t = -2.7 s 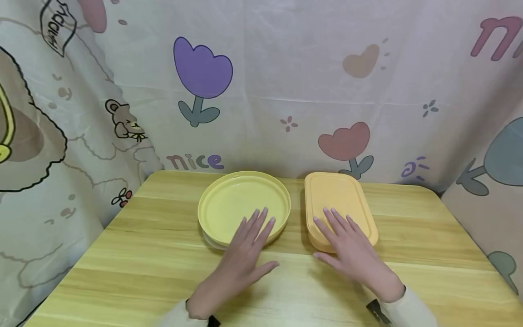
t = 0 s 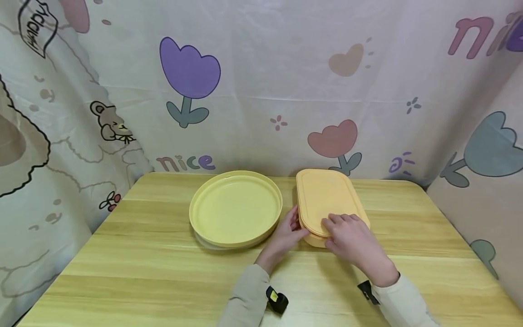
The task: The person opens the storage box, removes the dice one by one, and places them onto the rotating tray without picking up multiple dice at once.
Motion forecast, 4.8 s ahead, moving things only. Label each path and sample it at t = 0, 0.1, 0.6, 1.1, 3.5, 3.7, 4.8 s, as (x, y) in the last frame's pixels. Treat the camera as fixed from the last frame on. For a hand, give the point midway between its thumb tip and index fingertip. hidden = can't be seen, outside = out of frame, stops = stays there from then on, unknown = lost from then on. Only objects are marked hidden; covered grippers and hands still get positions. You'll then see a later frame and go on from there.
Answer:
orange plastic box lid: (331, 202) (331, 201) (332, 199) (332, 194) (397, 203) (394, 210) hidden
right hand: (325, 234) (327, 234) (332, 223) (338, 223) (424, 221) (418, 228) unknown

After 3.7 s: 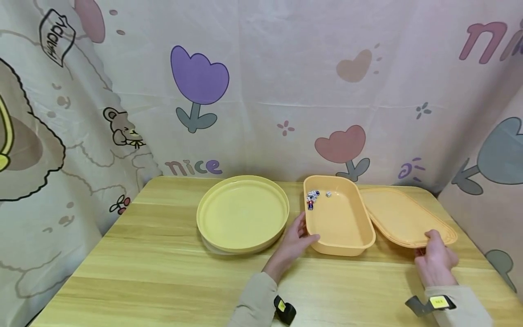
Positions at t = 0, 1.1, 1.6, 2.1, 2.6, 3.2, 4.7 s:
orange plastic box lid: (404, 216) hidden hidden (392, 224) stops
left hand: (308, 224) (303, 225) (271, 248) (228, 253) stops

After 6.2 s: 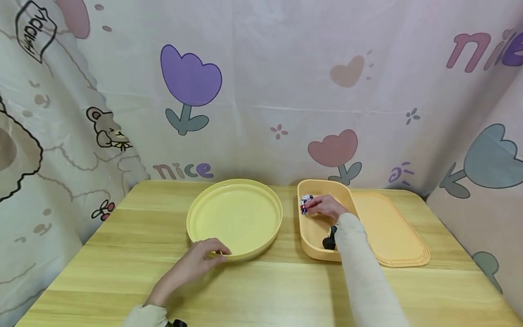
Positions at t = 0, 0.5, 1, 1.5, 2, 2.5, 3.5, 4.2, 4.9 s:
dark blue die: (304, 213) (304, 212) (307, 210) (310, 203) (313, 192) (288, 204) (254, 225) (249, 241) (249, 241)
right hand: (302, 213) (300, 215) (302, 213) (306, 206) (310, 196) (285, 208) (248, 229) (248, 223) (244, 225)

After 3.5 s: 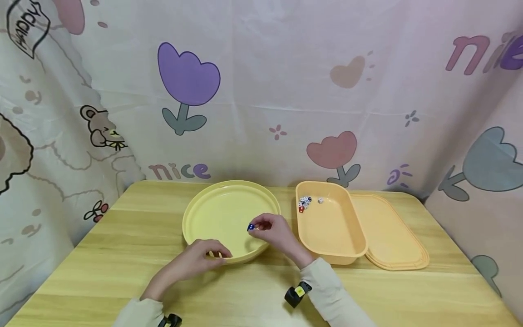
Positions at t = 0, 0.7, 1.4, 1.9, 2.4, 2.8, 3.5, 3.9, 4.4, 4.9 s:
dark blue die: (252, 227) (246, 243) stops
right hand: (245, 231) (245, 225) (242, 227) (267, 185) (294, 183) (299, 198) (302, 213) (299, 214) (297, 217) (301, 209)

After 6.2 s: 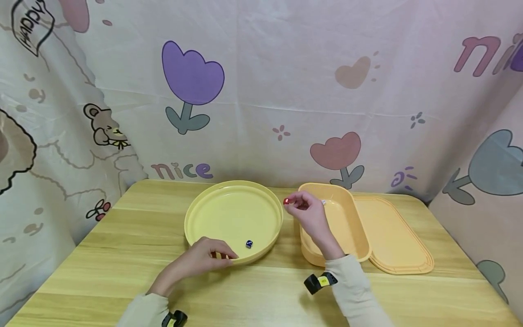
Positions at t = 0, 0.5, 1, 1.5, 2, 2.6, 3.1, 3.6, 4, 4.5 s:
red die: (286, 201) (265, 220) (264, 224) (269, 231) stops
right hand: (281, 205) (259, 224) (258, 227) (259, 223) (261, 219) (278, 192) (303, 182) (317, 186) (319, 199) (320, 205)

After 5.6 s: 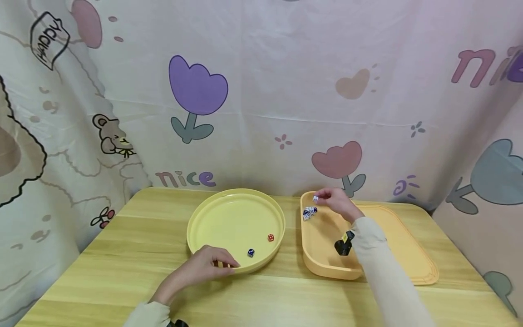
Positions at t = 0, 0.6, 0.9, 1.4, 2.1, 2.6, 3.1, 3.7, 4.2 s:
white die: (315, 198) (308, 203) (298, 216) (277, 219) (267, 231) (258, 239) stops
right hand: (311, 201) (303, 207) (292, 219) (269, 222) (259, 234) (260, 231) (261, 231) (265, 224) (282, 204)

